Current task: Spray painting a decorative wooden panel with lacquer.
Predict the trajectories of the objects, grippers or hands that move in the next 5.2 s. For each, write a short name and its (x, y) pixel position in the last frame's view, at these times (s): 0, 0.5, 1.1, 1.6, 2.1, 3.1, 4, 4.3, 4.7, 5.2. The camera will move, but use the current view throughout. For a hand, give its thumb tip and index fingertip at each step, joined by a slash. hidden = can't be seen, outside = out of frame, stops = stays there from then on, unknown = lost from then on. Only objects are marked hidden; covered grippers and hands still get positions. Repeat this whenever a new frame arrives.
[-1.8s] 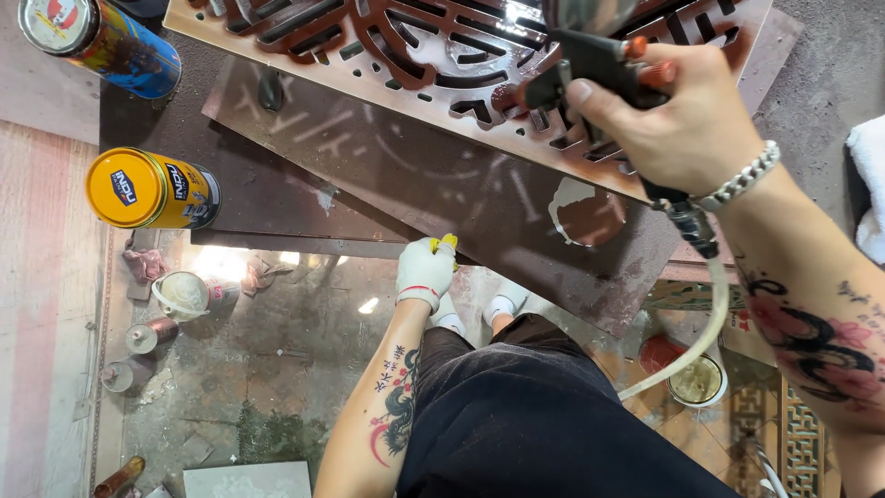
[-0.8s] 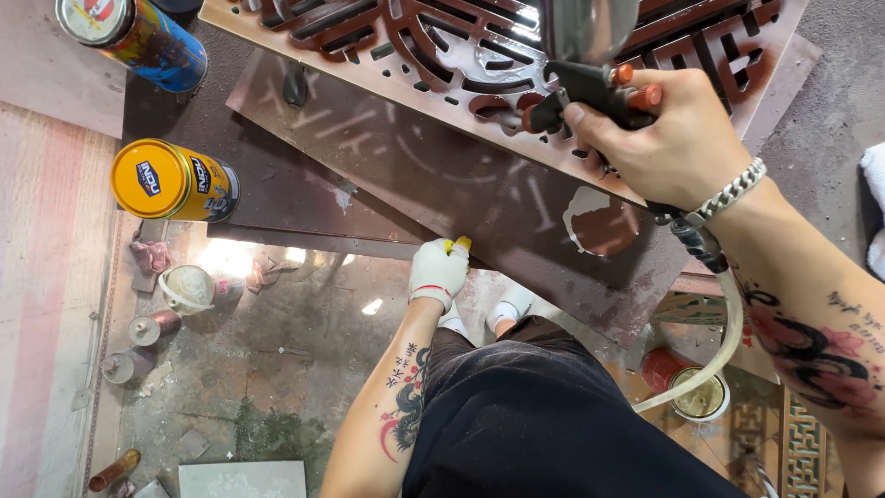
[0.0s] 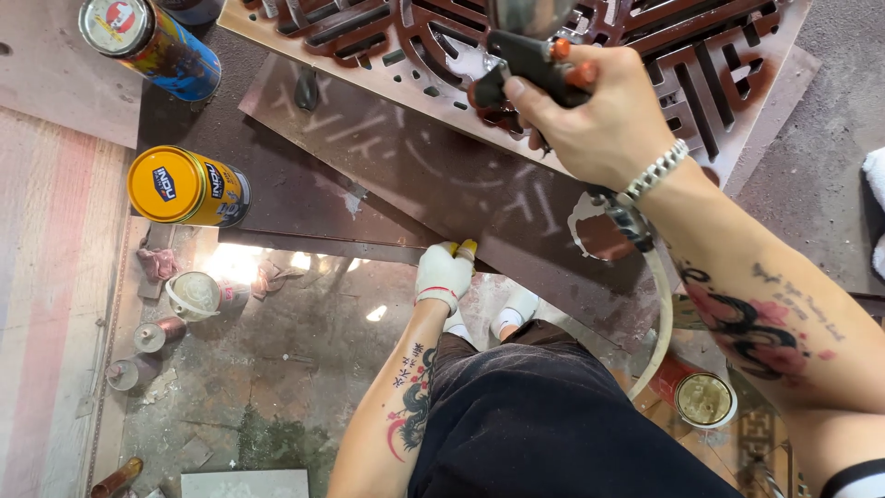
paint spray gun with metal cup: (531, 62) (520, 58) (555, 77) (580, 103) (551, 99) (539, 91) (519, 78) (514, 89) (510, 77) (501, 76)
carved wooden lattice panel: (477, 39) (477, 39) (480, 35) (495, 40) (455, 44) stops
brown rectangular turntable board: (505, 180) (509, 185) (507, 190) (509, 197) (525, 194) stops
left hand: (467, 245)/(467, 262) (471, 248)/(469, 262) (507, 259)/(507, 270) (541, 267)/(540, 285) (515, 292)/(519, 298) (410, 327)/(420, 329) stops
right hand: (511, 90)/(516, 83) (505, 83)/(507, 84) (539, 104)/(541, 106) (566, 133)/(569, 145) (537, 127)/(533, 110) (524, 116)/(525, 112) (506, 101)/(507, 99) (501, 116)/(500, 110) (493, 109)/(495, 93) (485, 106)/(485, 101)

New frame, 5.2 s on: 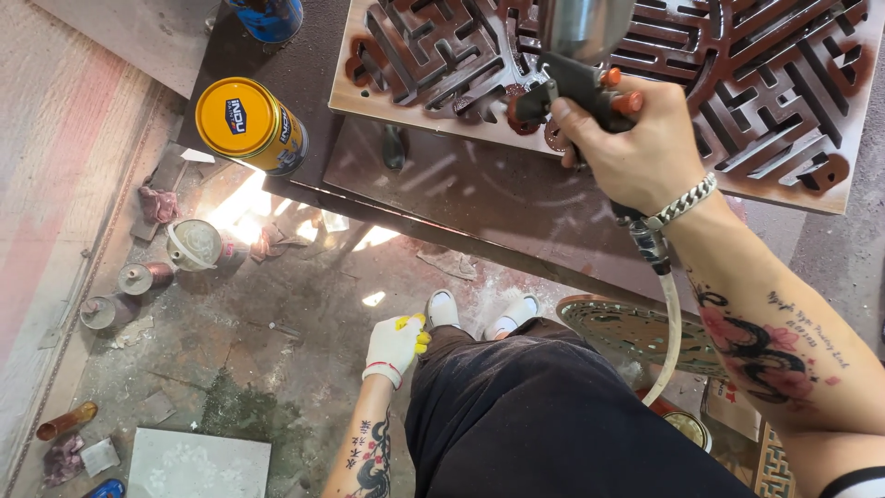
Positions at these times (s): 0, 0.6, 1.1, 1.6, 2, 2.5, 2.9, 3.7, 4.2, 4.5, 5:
paint spray gun with metal cup: (579, 86) (584, 96) (688, 127) (768, 259) (842, 310) outside outside (861, 302) (856, 282) outside outside
carved wooden lattice panel: (532, 39) (532, 39) (532, 39) (532, 39) (532, 39) (532, 39) (532, 39) (709, 22) outside outside (746, 7)
brown rectangular turntable board: (546, 201) (546, 201) (546, 201) (546, 201) (546, 201) (530, 220) (529, 219) (542, 246) (532, 254) (543, 251) (573, 239)
left hand: (417, 321)/(425, 326) (416, 320)/(423, 323) (428, 309)/(435, 313) (459, 284)/(461, 285) (492, 257)/(495, 256) (496, 245)/(497, 251) (498, 244)/(495, 255) (463, 210)/(465, 222) (519, 284)/(520, 296) (544, 282)/(547, 298) (504, 241)/(492, 246)
right hand: (557, 112)/(557, 108) (565, 122)/(566, 114) (662, 150)/(677, 135) (736, 292)/(739, 264) (801, 322)/(803, 312) outside (868, 305)/(884, 296) (836, 314)/(843, 316) (833, 292)/(840, 295) outside outside

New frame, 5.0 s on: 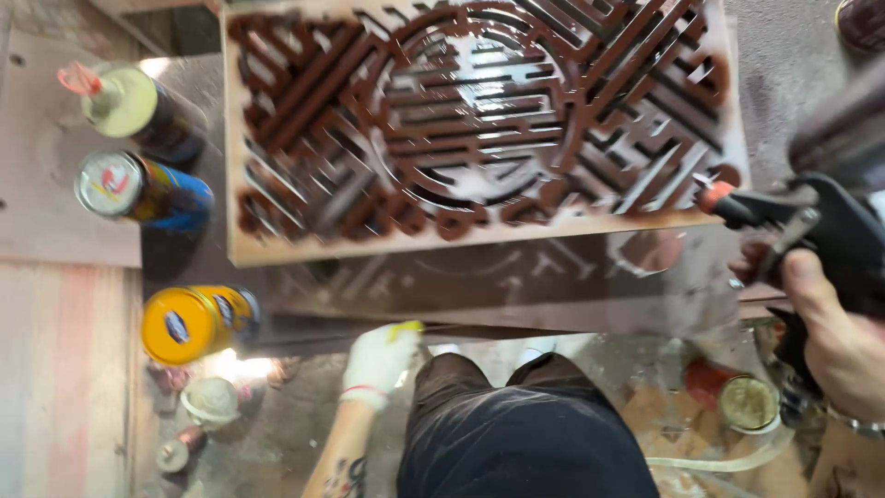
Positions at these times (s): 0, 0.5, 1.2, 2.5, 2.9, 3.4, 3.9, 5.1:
paint spray gun with metal cup: (830, 228) (588, 21) outside (470, 33) (435, 86) (547, 44) (459, 112) (551, 194)
carved wooden lattice panel: (477, 108) (461, 118) (434, 118) stops
brown rectangular turntable board: (498, 284) (534, 290) (516, 289) (513, 284) (507, 292) (521, 284) (503, 292) (503, 293)
left hand: (414, 332)/(411, 335) (375, 358)/(383, 382) (361, 355)/(375, 383) (360, 349)/(371, 375) stops
right hand: (795, 256)/(749, 248) (567, 55)/(591, 55) (535, 13)/(550, 11) (457, 70)/(470, 75) (425, 119)/(429, 115) (523, 79)/(538, 76) (445, 152)/(454, 144) (526, 225)/(541, 223)

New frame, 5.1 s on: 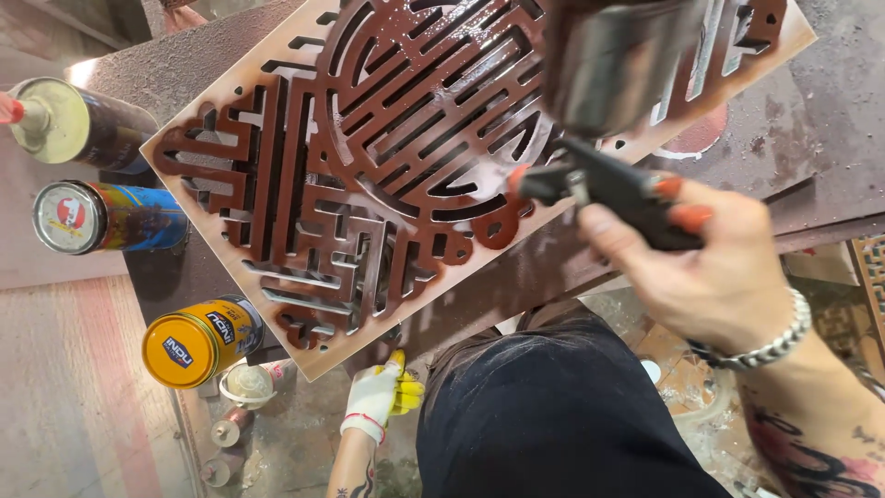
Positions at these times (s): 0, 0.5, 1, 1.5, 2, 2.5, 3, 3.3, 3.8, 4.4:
paint spray gun with metal cup: (615, 187) (711, 115) (685, 148) (747, 149) (848, 210) outside outside outside outside outside
carved wooden lattice panel: (445, 97) (445, 97) (443, 96) (461, 102) (505, 87) (489, 107) (532, 172) (543, 177) (586, 205) (558, 261)
brown rectangular turntable board: (532, 270) (549, 259) (541, 256) (544, 252) (534, 262) (473, 221) (479, 234) (480, 235) (516, 245) (476, 298)
left hand: (396, 356)/(411, 378) (397, 354)/(410, 375) (396, 358)/(409, 372) (390, 346)/(401, 360) (370, 322)/(384, 339) (515, 351)/(521, 355) (578, 354)/(580, 359) (560, 352)/(562, 348) (407, 386)/(420, 377) (490, 376)/(493, 375)
right hand: (591, 230)/(604, 221) (674, 148)/(699, 139) (649, 196)/(654, 163) (722, 200)/(668, 191) (813, 257)/(765, 238) outside outside outside outside/(865, 328) (866, 351)/(834, 323)

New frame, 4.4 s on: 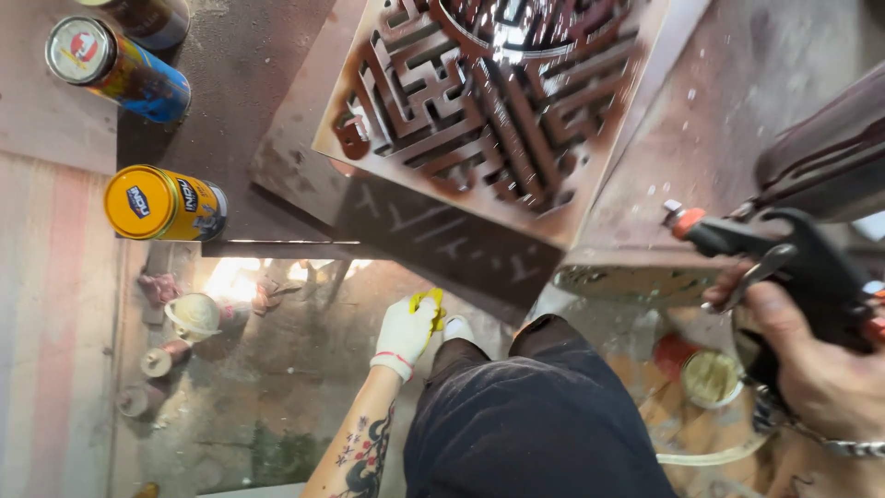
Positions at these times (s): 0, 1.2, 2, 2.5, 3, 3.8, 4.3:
paint spray gun with metal cup: (805, 256) (540, 26) (464, 45) (393, 45) (396, 55) (628, 14) (591, 17)
carved wooden lattice panel: (498, 83) (487, 113) (503, 82) stops
brown rectangular turntable board: (442, 228) (391, 237) stops
left hand: (434, 300)/(437, 307) (373, 299)/(372, 297) (375, 297)/(376, 299) stops
right hand: (757, 291)/(738, 269) (515, 58)/(523, 42) (457, 84)/(469, 90) (391, 72)/(405, 79) (391, 82)/(405, 93) (601, 45)/(605, 44) (559, 49)/(563, 39)

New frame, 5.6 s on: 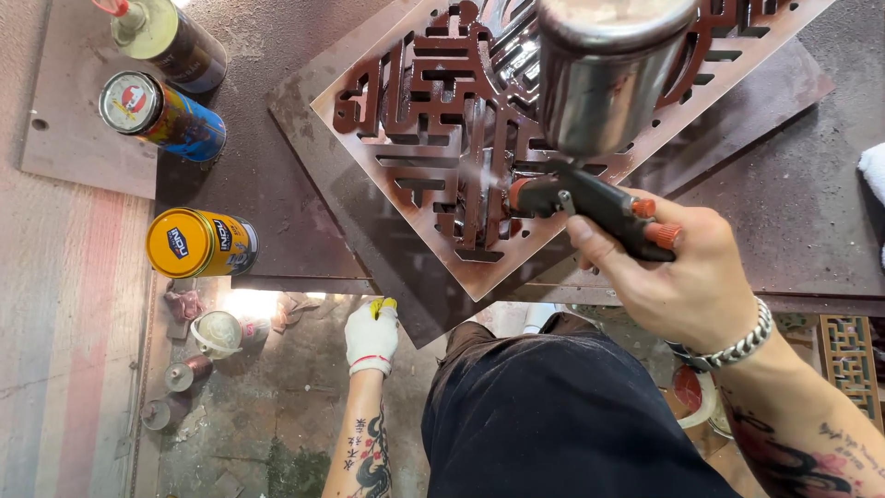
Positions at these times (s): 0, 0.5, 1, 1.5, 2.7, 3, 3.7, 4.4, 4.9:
paint spray gun with metal cup: (595, 201) (593, 212) (632, 218) (613, 259) (685, 290) (629, 300) (666, 301) (614, 305) (614, 290)
carved wooden lattice panel: (526, 90) (512, 99) (479, 140) (462, 136) (462, 170) (464, 168) (478, 171) (456, 174) (447, 174)
brown rectangular turntable board: (398, 246) (408, 252) (408, 253) (421, 246) (399, 243) (403, 241) (413, 240) (394, 243) (396, 243)
left hand: (388, 309)/(389, 309) (409, 320)/(411, 322) (433, 324)/(434, 329) (444, 326)/(447, 331) (412, 330)/(413, 337) (420, 331)/(424, 330) (459, 345)/(466, 343) (427, 345)/(433, 336) (423, 346)/(428, 334)
right hand: (577, 238)/(576, 199) (576, 251)/(575, 218) (607, 249)/(616, 232) (585, 291)/(596, 280) (654, 316)/(648, 309) (609, 331)/(614, 319) (641, 326)/(649, 319) (590, 335)/(593, 321) (593, 322)/(594, 315)

